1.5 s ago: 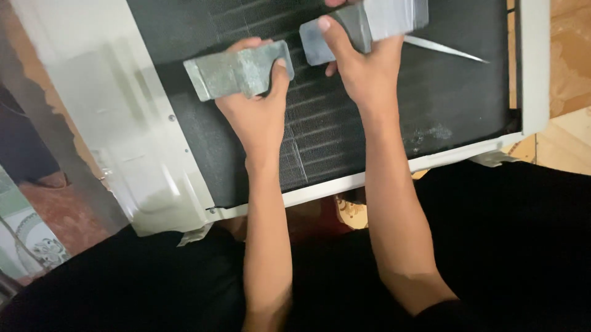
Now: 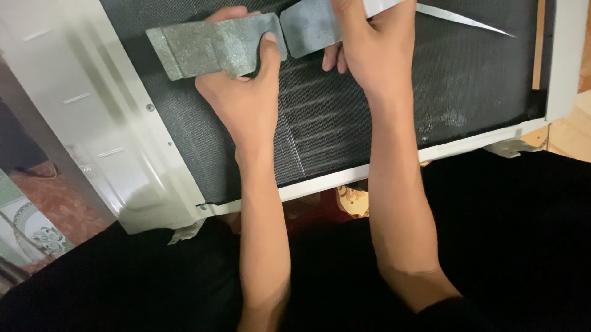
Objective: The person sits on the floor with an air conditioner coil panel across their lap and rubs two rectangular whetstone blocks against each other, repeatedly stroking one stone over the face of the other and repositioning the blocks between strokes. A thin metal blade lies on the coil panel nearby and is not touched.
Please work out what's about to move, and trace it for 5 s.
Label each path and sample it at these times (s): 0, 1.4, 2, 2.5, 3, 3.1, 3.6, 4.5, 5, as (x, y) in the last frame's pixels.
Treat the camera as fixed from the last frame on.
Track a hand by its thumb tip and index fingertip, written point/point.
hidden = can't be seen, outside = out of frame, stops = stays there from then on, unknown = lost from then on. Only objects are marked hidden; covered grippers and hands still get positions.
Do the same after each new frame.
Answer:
gray-green metal plate: (217, 48) (217, 44) (210, 48) (113, 104) (130, 106) (125, 99) (135, 99) (148, 85) (148, 83)
blue-gray metal plate with a white patch: (334, 18) (346, 17) (363, 4) outside (323, 13) (303, 40) (257, 72) (255, 46) (259, 55)
left hand: (267, 40)/(246, 15) (270, 39)/(250, 14) (261, 40)/(233, 16) (112, 95)/(77, 64) (121, 95)/(115, 61) (119, 93)/(113, 59) (124, 87)/(121, 62) (162, 73)/(133, 48) (163, 74)/(138, 48)
right hand: outside/(334, 9) outside outside outside (336, 17)/outside (316, 31)/(310, 2) (229, 60)/(239, 52) (235, 36)/(234, 35) (242, 56)/(230, 49)

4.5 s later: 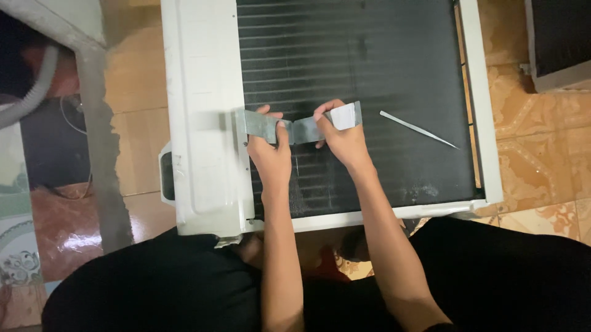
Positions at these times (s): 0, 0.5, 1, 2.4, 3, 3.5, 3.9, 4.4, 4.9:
gray-green metal plate: (267, 127) (265, 127) (266, 127) (266, 137) (267, 137) (268, 138) (270, 136) (271, 138) (275, 141)
blue-gray metal plate with a white patch: (327, 123) (327, 128) (328, 135) (331, 134) (329, 135) (328, 137) stops
left hand: (278, 123)/(270, 108) (276, 124)/(271, 109) (277, 127)/(276, 116) (276, 131)/(278, 125) (277, 130)/(279, 125) (278, 131)/(274, 123) (281, 133)/(277, 124) (283, 136)/(280, 128) (284, 138)/(282, 130)
right hand: (319, 116)/(316, 116) (318, 127)/(310, 122) (318, 134)/(309, 130) (319, 132)/(312, 129) (317, 134)/(312, 129) (319, 137)/(312, 131) (320, 137)/(313, 133) (321, 140)/(313, 137) (321, 142)/(313, 140)

